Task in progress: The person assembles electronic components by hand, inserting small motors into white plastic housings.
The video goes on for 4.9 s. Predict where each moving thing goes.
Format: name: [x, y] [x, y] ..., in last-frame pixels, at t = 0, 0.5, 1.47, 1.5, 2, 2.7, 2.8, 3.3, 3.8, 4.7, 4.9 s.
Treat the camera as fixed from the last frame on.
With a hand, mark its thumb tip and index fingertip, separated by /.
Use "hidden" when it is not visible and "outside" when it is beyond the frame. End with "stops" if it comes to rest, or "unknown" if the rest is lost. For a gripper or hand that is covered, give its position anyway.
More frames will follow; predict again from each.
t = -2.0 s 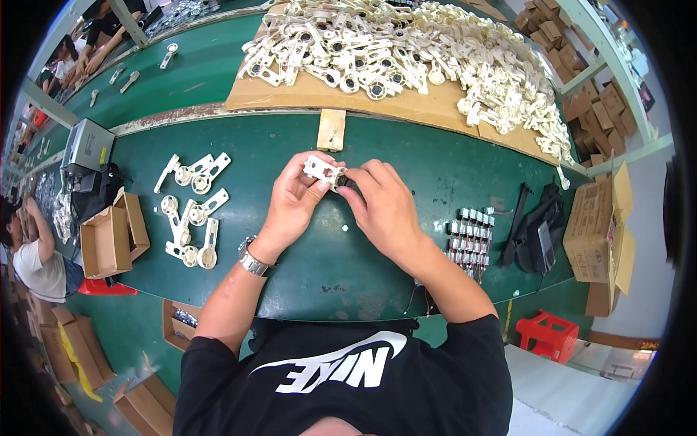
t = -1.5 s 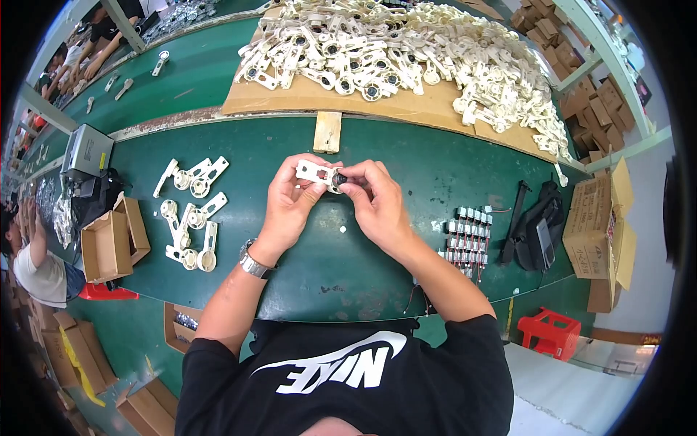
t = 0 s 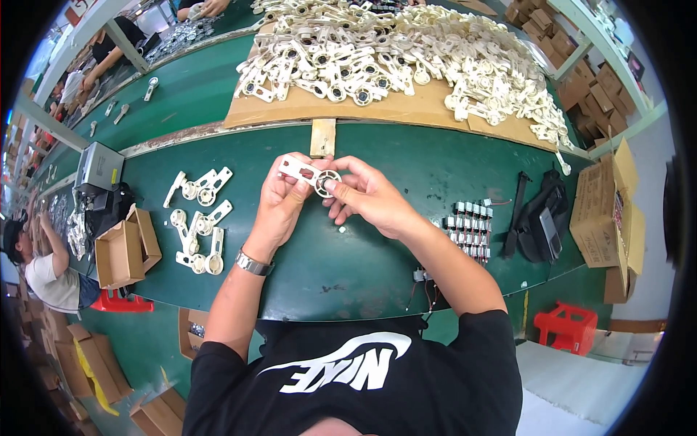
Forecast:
white plastic housing: [215, 186] [215, 186] [284, 163] [296, 164] [323, 169] [322, 169] [320, 170] [320, 171] [321, 173] stops
small motor with wires: hidden hidden hidden hidden [414, 178] [346, 184] [344, 182] [335, 176] [337, 176] stops
left hand: [307, 178]/[308, 160] [301, 180]/[296, 158] [274, 156]/[278, 156] [292, 157]/[296, 157] [311, 161]/[321, 165] [314, 165]/[318, 170] [315, 166]/[319, 171] [319, 171]/[316, 178] [321, 174]/[316, 180] [320, 174]/[319, 178] [322, 176]/[323, 180]
right hand: [327, 182]/[319, 174] [312, 175]/[310, 171] [464, 225]/[451, 217] [461, 226]/[449, 218] [409, 185]/[412, 170] [345, 188]/[348, 173] stops

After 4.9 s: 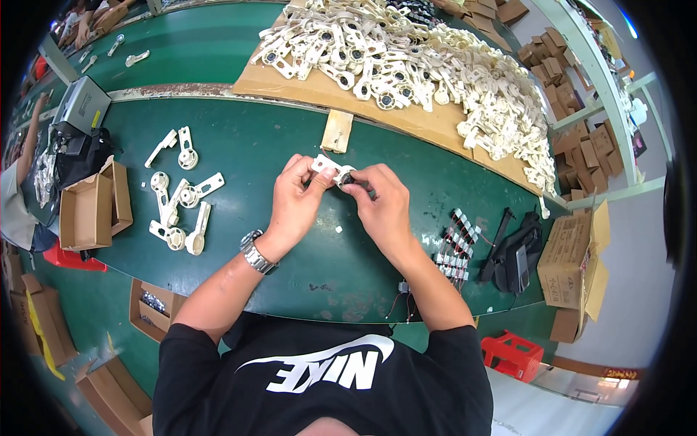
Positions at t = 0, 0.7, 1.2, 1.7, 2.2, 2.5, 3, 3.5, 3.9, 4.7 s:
white plastic housing: [186, 149] [186, 149] [186, 149] [186, 149] [192, 139] [194, 134] [290, 111] [301, 147] [316, 158] [313, 157]
small motor with wires: hidden hidden hidden hidden hidden hidden [466, 215] [436, 189] [402, 163] [360, 169]
left hand: [330, 171]/[329, 175] [337, 177]/[335, 183] [333, 173]/[336, 177] [331, 167]/[332, 171] [210, 134]/[187, 139] [191, 140]/[186, 138] [302, 124]/[292, 125] [313, 129]/[315, 134] [325, 153]/[330, 144] [315, 161]/[319, 139]
right hand: [349, 186]/[357, 171] [345, 193]/[340, 177] [346, 190]/[345, 177] [347, 177]/[340, 171] [388, 53]/[383, 53] [454, 147]/[451, 139] [464, 222]/[466, 210] [475, 183]/[474, 174] [407, 152]/[399, 139] [358, 175]/[361, 163]

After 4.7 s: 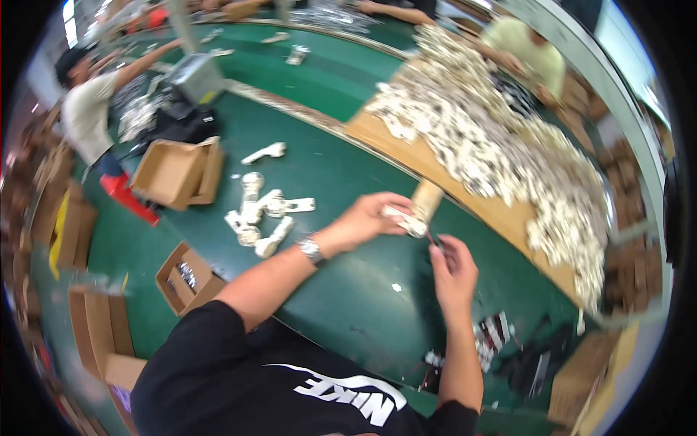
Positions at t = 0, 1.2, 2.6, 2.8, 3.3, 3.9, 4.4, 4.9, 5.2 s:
white plastic housing: [405, 220] [408, 218] [415, 248] [417, 245] [422, 244] [425, 252] [426, 251] [428, 254] [446, 216]
left hand: [403, 223]/[414, 206] [396, 207]/[397, 206] [430, 236]/[420, 225] [429, 227]/[421, 220] [432, 225]/[426, 218] [433, 236]/[428, 228] [432, 230]/[427, 224] [436, 235]/[431, 227] [434, 213]/[419, 191]
right hand: [435, 250]/[441, 240] [430, 258]/[436, 248] [436, 255]/[439, 246] [437, 253]/[443, 250] [439, 249]/[443, 243] [438, 253]/[432, 243] [435, 250]/[433, 239] [444, 248]/[435, 243] [470, 211]/[467, 214]

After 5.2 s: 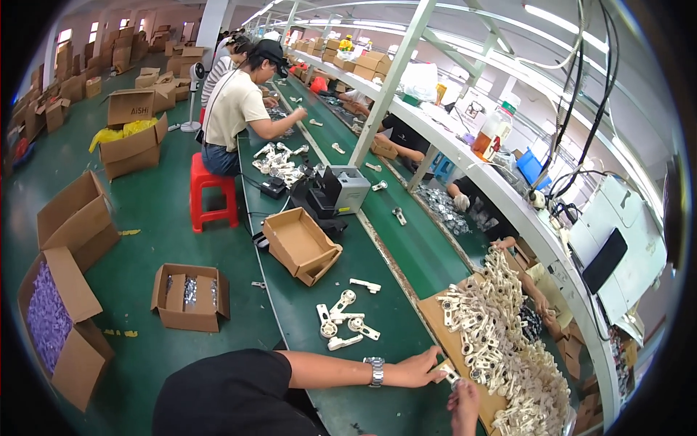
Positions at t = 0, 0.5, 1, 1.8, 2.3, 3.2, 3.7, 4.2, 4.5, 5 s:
white plastic housing: [344, 342] hidden hidden [419, 374] [410, 364] [425, 366] [434, 370] [432, 366] [433, 373] [434, 377]
small motor with wires: hidden hidden hidden hidden outside [443, 406] [444, 394] [437, 394] [436, 393] [428, 391]
row of small wired motors: hidden hidden hidden hidden outside [425, 415] [430, 402] [430, 405] [430, 405] hidden
left hand: [443, 372]/[439, 356] [346, 344]/[355, 336] [353, 320]/[364, 310] [421, 367]/[429, 359] [415, 354]/[421, 354] [424, 357]/[420, 358] [421, 364]/[431, 359] [422, 355]/[422, 355] [424, 364]/[425, 360] [423, 373]/[426, 366]
right hand: [463, 380]/[458, 382] [504, 340]/[502, 339] outside outside [485, 429]/[473, 435] [437, 402]/[440, 398] [439, 395]/[448, 389] [432, 397]/[441, 390] [430, 395]/[440, 388] [421, 394]/[433, 388]

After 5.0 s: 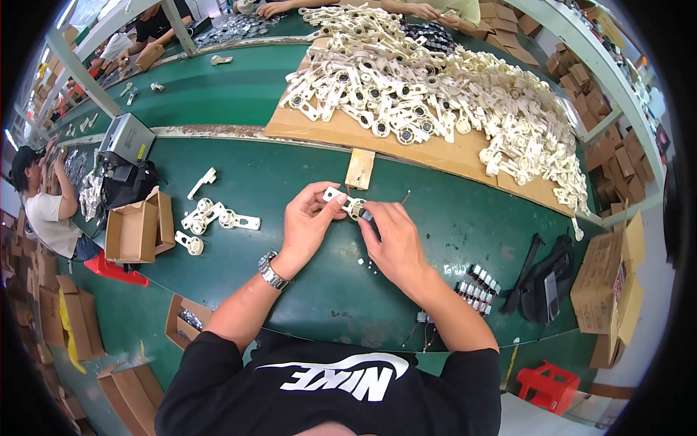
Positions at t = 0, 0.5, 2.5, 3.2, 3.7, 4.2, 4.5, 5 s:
white plastic housing: [345, 202] [349, 206] [358, 216] [356, 214] [388, 151] hidden hidden hidden
white plastic housing: [202, 182] [202, 182] [202, 182] [202, 182] [202, 182] [205, 178] [210, 162] [334, 182]
small motor with wires: [365, 214] [365, 212] [372, 220] [370, 216] [405, 156] hidden hidden hidden
row of small wired motors: hidden hidden hidden hidden [394, 235] [392, 229] [391, 226] [377, 231]
left hand: [341, 198]/[338, 186] [345, 204]/[338, 193] [350, 214]/[345, 205] [348, 214]/[341, 200] [346, 206]/[342, 193] [199, 188]/[195, 177] [209, 168]/[205, 163] [328, 192]/[329, 177]
right hand: [363, 223]/[367, 206] [369, 221]/[370, 206] [366, 219]/[358, 211] [368, 215]/[359, 206] [402, 154]/[402, 146] [373, 215]/[397, 215] [384, 220]/[395, 214] [387, 211]/[394, 202]

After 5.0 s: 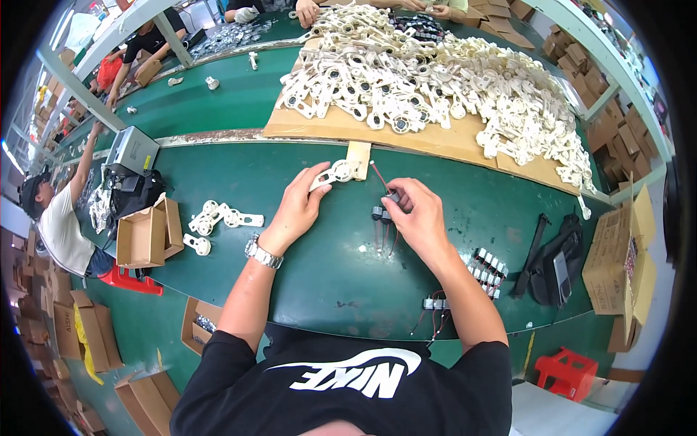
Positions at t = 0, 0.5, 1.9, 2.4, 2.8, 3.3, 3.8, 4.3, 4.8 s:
white plastic housing: [332, 174] [339, 192] [359, 200] [362, 204] [360, 205] [359, 203] [364, 208] [359, 205] hidden
small motor with wires: [392, 198] [374, 205] [375, 205] [373, 209] [373, 202] [371, 203] [376, 210] [373, 204] hidden
left hand: [328, 185]/[328, 171] [330, 199]/[333, 184] [352, 214]/[355, 196] [353, 216]/[359, 199] [352, 217]/[356, 199] [348, 213]/[351, 197] [352, 217]/[358, 202] [350, 215]/[353, 197] [236, 221]/[241, 202]
right hand: [387, 199]/[393, 189] [378, 210]/[373, 201] [372, 209]/[380, 203] [371, 217]/[377, 206] [376, 211]/[378, 201] [374, 205]/[380, 187] [372, 210]/[365, 206] [369, 213]/[365, 200] [407, 126]/[404, 123]

